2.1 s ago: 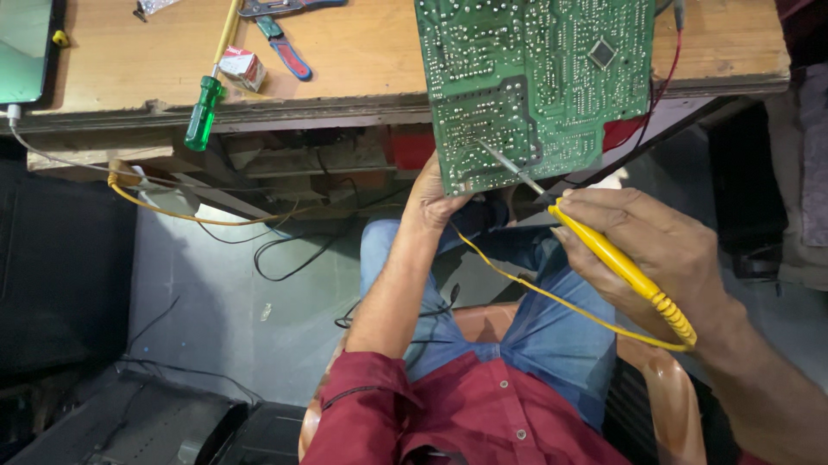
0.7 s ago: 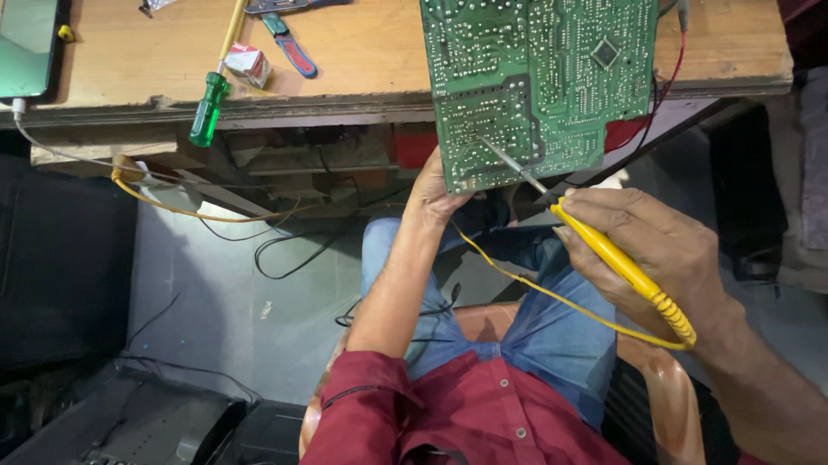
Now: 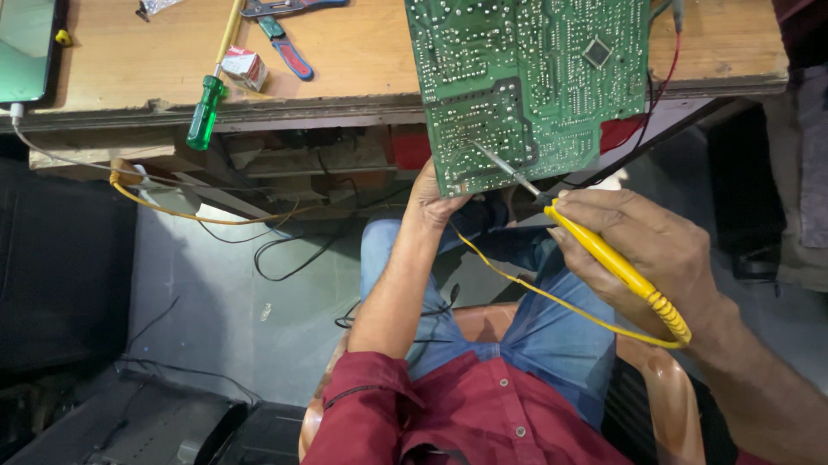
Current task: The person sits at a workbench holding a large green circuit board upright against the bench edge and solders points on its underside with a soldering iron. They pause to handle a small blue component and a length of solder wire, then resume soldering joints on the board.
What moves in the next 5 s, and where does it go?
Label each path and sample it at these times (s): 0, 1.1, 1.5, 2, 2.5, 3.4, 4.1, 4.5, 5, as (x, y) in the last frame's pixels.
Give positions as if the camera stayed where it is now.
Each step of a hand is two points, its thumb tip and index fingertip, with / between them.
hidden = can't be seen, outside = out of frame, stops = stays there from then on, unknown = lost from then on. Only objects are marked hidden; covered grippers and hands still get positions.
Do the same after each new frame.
large green circuit board: (527, 71) (532, 76) (531, 77) (532, 75) (533, 72) (528, 44) (494, 26) outside (496, 4)
yellow-handled soldering iron: (578, 234) (579, 244) (572, 248) (577, 244) (648, 225) (613, 137) (579, 126) (587, 85) (577, 101)
left hand: (461, 144)/(478, 127) (463, 143)/(478, 128) (466, 146)/(479, 126) (464, 142)/(479, 127) (454, 144)/(468, 133) (441, 123)/(455, 115) (380, 171)/(389, 164) (390, 130)/(393, 123) (410, 157)/(412, 152)
right hand: (557, 235)/(561, 205) (561, 242)/(562, 218) (557, 249)/(557, 222) (560, 243)/(562, 217) (635, 227)/(661, 201) (548, 162)/(592, 141) (520, 152)/(558, 132) (528, 111)/(565, 91) (524, 122)/(558, 105)

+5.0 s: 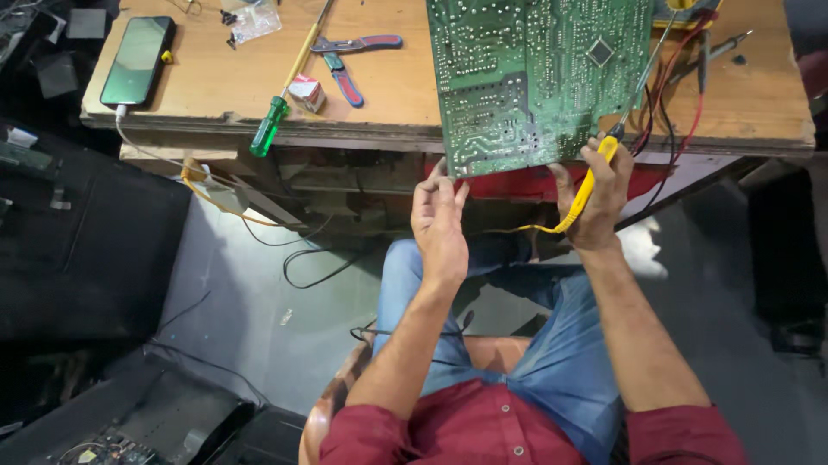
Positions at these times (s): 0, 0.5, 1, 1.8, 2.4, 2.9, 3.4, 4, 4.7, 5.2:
large green circuit board: (536, 57) (541, 62) (539, 74) stops
yellow-handled soldering iron: (607, 149) (609, 158) (620, 170) (625, 189) (658, 201) (666, 200) (667, 200) (663, 201) (661, 201) (670, 206)
small blue component: hidden (454, 178) (490, 185) (587, 209) (624, 217) (634, 217) (632, 219) (631, 220) (630, 219) (623, 220)
left hand: (443, 184)/(445, 179) (453, 187)/(453, 179) (489, 193)/(488, 188) (577, 216)/(581, 204) (614, 224)/(621, 217) (617, 222)/(631, 214) (617, 228)/(628, 219) (617, 227)/(627, 218) stops
right hand: (555, 163)/(588, 150) (558, 171)/(586, 160) (583, 184)/(593, 173) (599, 206)/(601, 209) (641, 225)/(640, 223) (649, 222)/(653, 220) (641, 221)/(648, 220) (639, 223)/(646, 220) stops

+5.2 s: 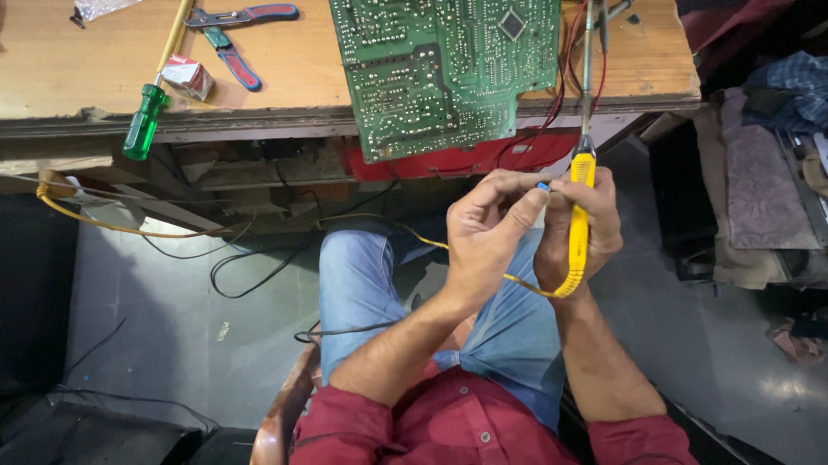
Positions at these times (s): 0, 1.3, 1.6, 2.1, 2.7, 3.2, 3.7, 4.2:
yellow-handled soldering iron: (583, 169) (588, 176) (589, 176) (587, 179) (580, 182) (577, 184) stops
small blue component: (543, 187) (556, 194) (559, 194) (558, 197) (556, 200) stops
left hand: (536, 199)/(544, 180) (542, 201)/(556, 193) (543, 200)/(557, 188) (542, 203)/(556, 196) (540, 207)/(554, 199) stops
right hand: (552, 189)/(560, 187) (564, 193)/(570, 192) (567, 194)/(574, 192) (566, 195)/(572, 195) (565, 201)/(569, 199) stops

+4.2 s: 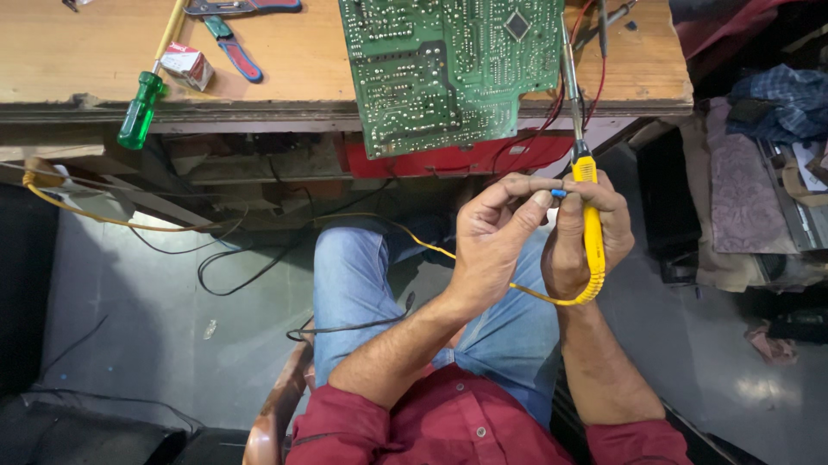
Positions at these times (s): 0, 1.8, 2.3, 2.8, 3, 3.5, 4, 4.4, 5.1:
yellow-handled soldering iron: (585, 172) (463, 142) outside outside outside outside outside stops
small blue component: (559, 194) hidden hidden hidden hidden (113, 34) (223, 44) (429, 100) (570, 146)
left hand: (543, 200)/(556, 191) outside unknown
right hand: (568, 194)/(571, 188) (451, 151)/(452, 119) outside outside outside outside (246, 35)/(251, 49) (441, 110)/(438, 111) (593, 160)/(578, 157)

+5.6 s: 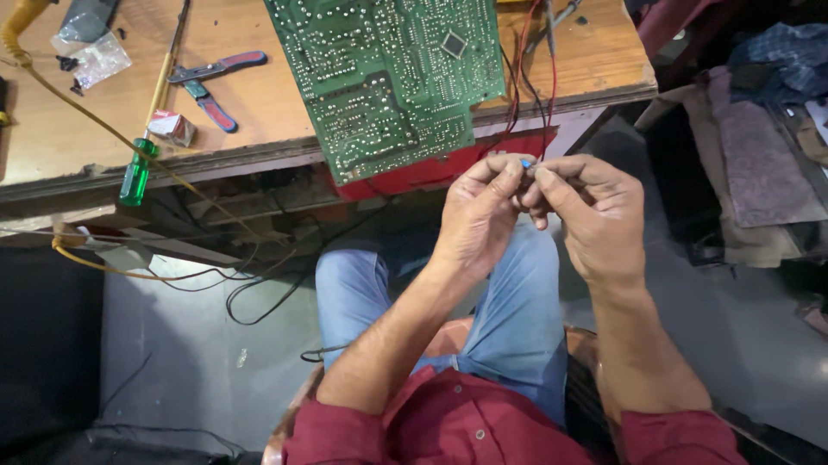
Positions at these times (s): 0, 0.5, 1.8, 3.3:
small blue component: (527, 164) (526, 165) (535, 181) (592, 27)
left hand: (509, 167)/(528, 166) (508, 167)/(520, 164) (516, 175)/(529, 184) (283, 187)/(287, 177)
right hand: (547, 177)/(537, 174) (548, 175)/(539, 171) (554, 179)/(551, 191) (591, 14)/(597, 28)

